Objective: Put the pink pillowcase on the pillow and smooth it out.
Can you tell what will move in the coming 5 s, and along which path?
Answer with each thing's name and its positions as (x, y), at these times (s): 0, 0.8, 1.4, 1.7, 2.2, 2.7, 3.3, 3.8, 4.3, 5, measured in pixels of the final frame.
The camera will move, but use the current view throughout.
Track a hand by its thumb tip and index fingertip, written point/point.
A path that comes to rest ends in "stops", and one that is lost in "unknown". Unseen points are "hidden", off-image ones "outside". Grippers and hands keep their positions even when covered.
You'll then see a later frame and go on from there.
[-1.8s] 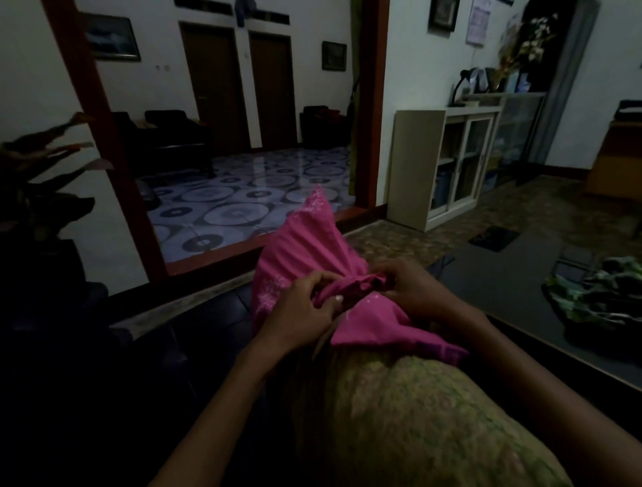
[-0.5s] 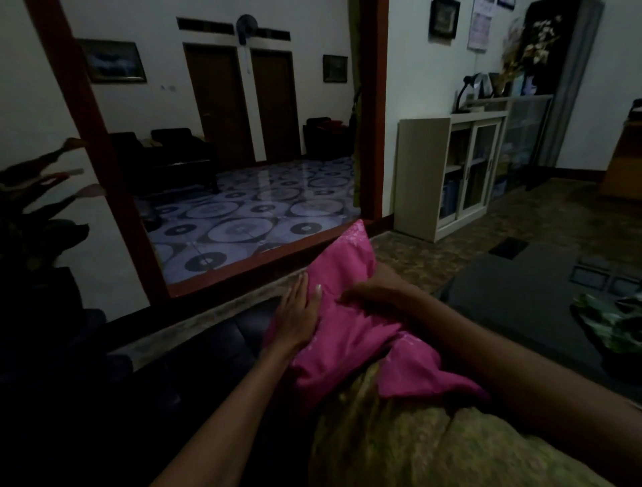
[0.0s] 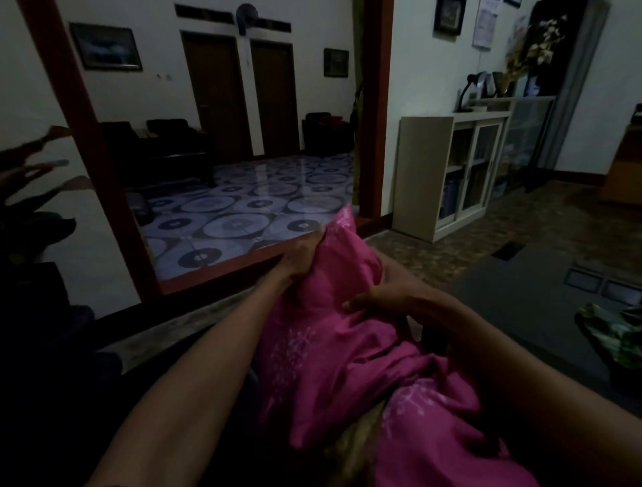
pink patterned pillowcase: (341, 346) (249, 385) (253, 383) (267, 373) (199, 356) (230, 412) (231, 437) (231, 406) (257, 366) (284, 370)
yellow-green floral pillow: (356, 447) outside outside (311, 475) (268, 483) outside outside outside outside outside
left hand: (317, 228)/(320, 227) (210, 228)/(228, 256) (247, 231)/(249, 267) (270, 290)/(262, 278) (205, 215)/(172, 233) (246, 347)/(222, 334) (253, 373)/(221, 355) (308, 451)/(290, 454) (296, 415)/(291, 424) (332, 422)/(312, 363)
right hand: (348, 306)/(354, 258) (275, 328)/(261, 323) (264, 312)/(275, 303) (286, 295)/(294, 308) (236, 294)/(237, 281) (253, 415)/(279, 360) (279, 484)/(292, 482) outside/(332, 462) (318, 439)/(320, 402) (424, 472)/(431, 484)

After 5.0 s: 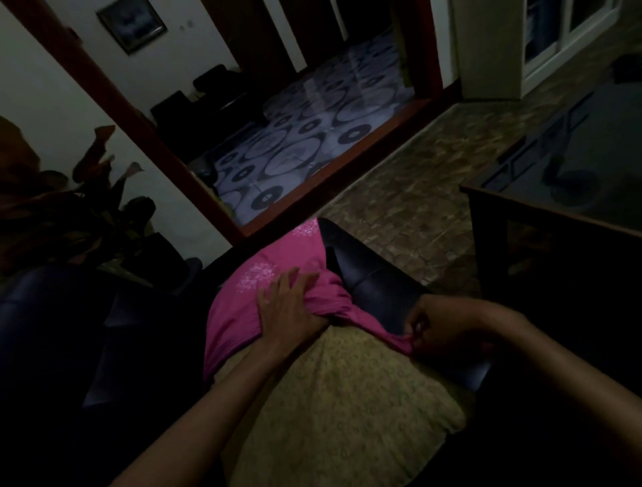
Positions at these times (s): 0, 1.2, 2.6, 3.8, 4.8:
pink patterned pillowcase: (276, 281) (280, 301) (280, 302) (240, 268) (237, 304)
yellow-green floral pillow: (336, 387) (336, 424) (322, 403) (284, 336) (299, 386)
left hand: (332, 315)/(314, 271) (307, 350)/(303, 344) (246, 367)/(246, 350) (214, 312)/(206, 310) (239, 385)/(226, 387)
right hand: (413, 346)/(414, 354) (332, 374)/(351, 321) (302, 387)/(334, 346) (324, 292)/(325, 287) (265, 358)/(275, 317)

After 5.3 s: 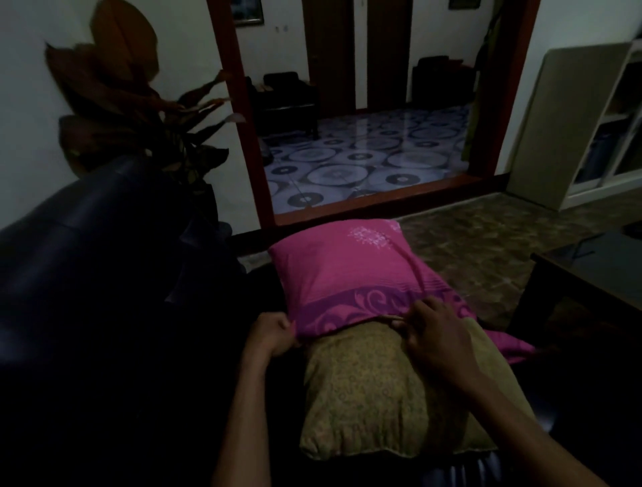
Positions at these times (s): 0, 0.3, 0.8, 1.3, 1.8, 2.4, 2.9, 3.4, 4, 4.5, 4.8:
pink patterned pillowcase: (351, 276) (349, 282) (346, 278) (356, 277) (355, 291) (361, 292) (355, 290) stops
yellow-green floral pillow: (376, 362) (376, 362) (373, 362) (377, 381) stops
left hand: (295, 337)/(292, 336) (272, 340)/(287, 336) (314, 311)/(306, 311) (349, 278)/(320, 267) (339, 243)/(314, 233) (351, 250)/(331, 239) (348, 247)/(336, 238) (354, 253)/(342, 238) (321, 248)/(306, 238) (318, 268)/(301, 260) (319, 279)/(294, 279)
right hand: (396, 328)/(409, 325) (393, 327)/(403, 320) (380, 276)/(402, 278) (369, 276)/(386, 257) (361, 248)/(379, 236) (365, 264)/(379, 249) (355, 237)/(362, 225) (345, 241)/(347, 227) (362, 248)/(366, 237) (372, 268)/(382, 253) (385, 298)/(385, 275)

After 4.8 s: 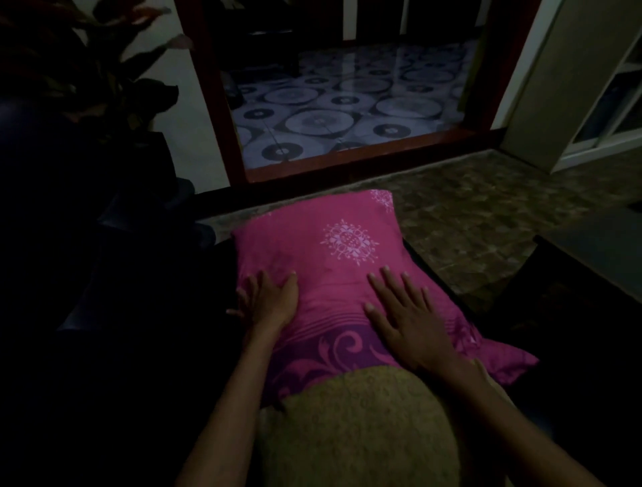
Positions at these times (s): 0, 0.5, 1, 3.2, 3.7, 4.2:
pink patterned pillowcase: (331, 291) (334, 289) (327, 297) (367, 230) (379, 233) (391, 229)
yellow-green floral pillow: (356, 407) (356, 407) (356, 407) (380, 331) (360, 338) (348, 332)
left hand: (290, 271)/(259, 268) (295, 305)/(264, 302) (287, 325)/(272, 332) (384, 284)/(377, 259) (339, 266)/(341, 259) (376, 262)/(361, 197)
right hand: (371, 306)/(371, 272) (369, 319)/(387, 281) (344, 371)/(351, 313) unknown

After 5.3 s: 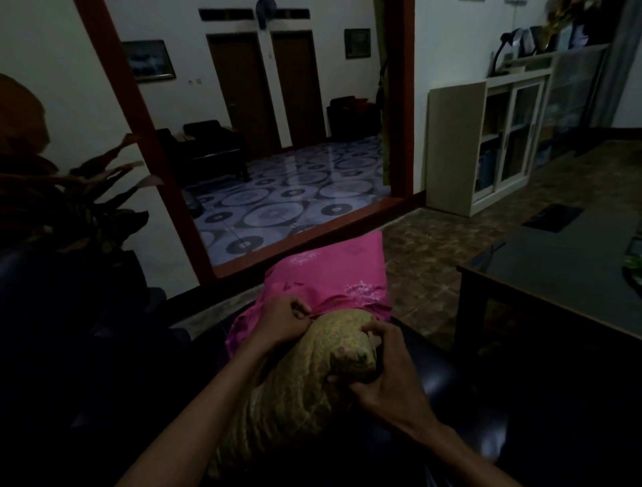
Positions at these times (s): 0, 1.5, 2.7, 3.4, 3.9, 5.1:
pink patterned pillowcase: (316, 281) (313, 315) (315, 282) (306, 282) (302, 295) (313, 270)
yellow-green floral pillow: (311, 367) (368, 351) (334, 334) (343, 337) (342, 356) (347, 306)
left hand: (310, 322)/(309, 318) (355, 267)/(345, 279) (281, 403)/(301, 392) (289, 388)/(298, 389) (277, 395)/(276, 388) (302, 376)/(310, 362)
right hand: (332, 380)/(361, 330) (369, 365)/(418, 316) (346, 341)/(318, 319) (306, 366)/(287, 338) (292, 399)/(293, 391) (357, 313)/(331, 293)

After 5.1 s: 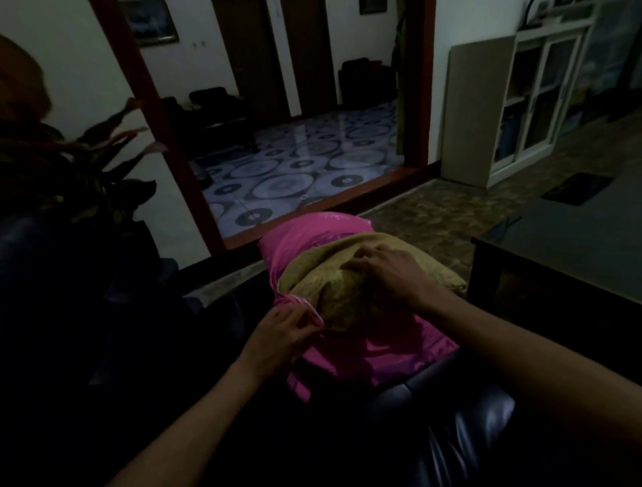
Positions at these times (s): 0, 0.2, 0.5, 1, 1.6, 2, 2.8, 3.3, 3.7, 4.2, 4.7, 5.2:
pink patterned pillowcase: (321, 239) (323, 241) (323, 239) (323, 243) (328, 254) (329, 255) (339, 269) (332, 261) (336, 263) (337, 260) (336, 258) (327, 260)
yellow-green floral pillow: (356, 276) (356, 279) (350, 277) (345, 283) (353, 304) (343, 302) (362, 317) (366, 320) (359, 317) (362, 318) (356, 320) (352, 319)
left hand: (310, 343)/(318, 330) (309, 349)/(321, 327) (313, 356)/(307, 340) (345, 356)/(336, 345) (373, 366)/(361, 353) (383, 382)/(371, 354) (371, 373)/(385, 360) (418, 339)/(428, 308) (379, 320)/(413, 282) (407, 331)/(402, 311) (381, 319)/(393, 286) (395, 322)/(406, 294)
right hand: (366, 283)/(340, 262) (366, 282)/(338, 261) (359, 282)/(336, 256) (346, 299)/(324, 279) (411, 334)/(396, 271) (386, 303)/(379, 262) (410, 338)/(429, 288) (375, 373)/(387, 372) (394, 388)/(376, 374) (392, 413)/(387, 387) (398, 393)/(394, 373) (411, 389)/(409, 377)

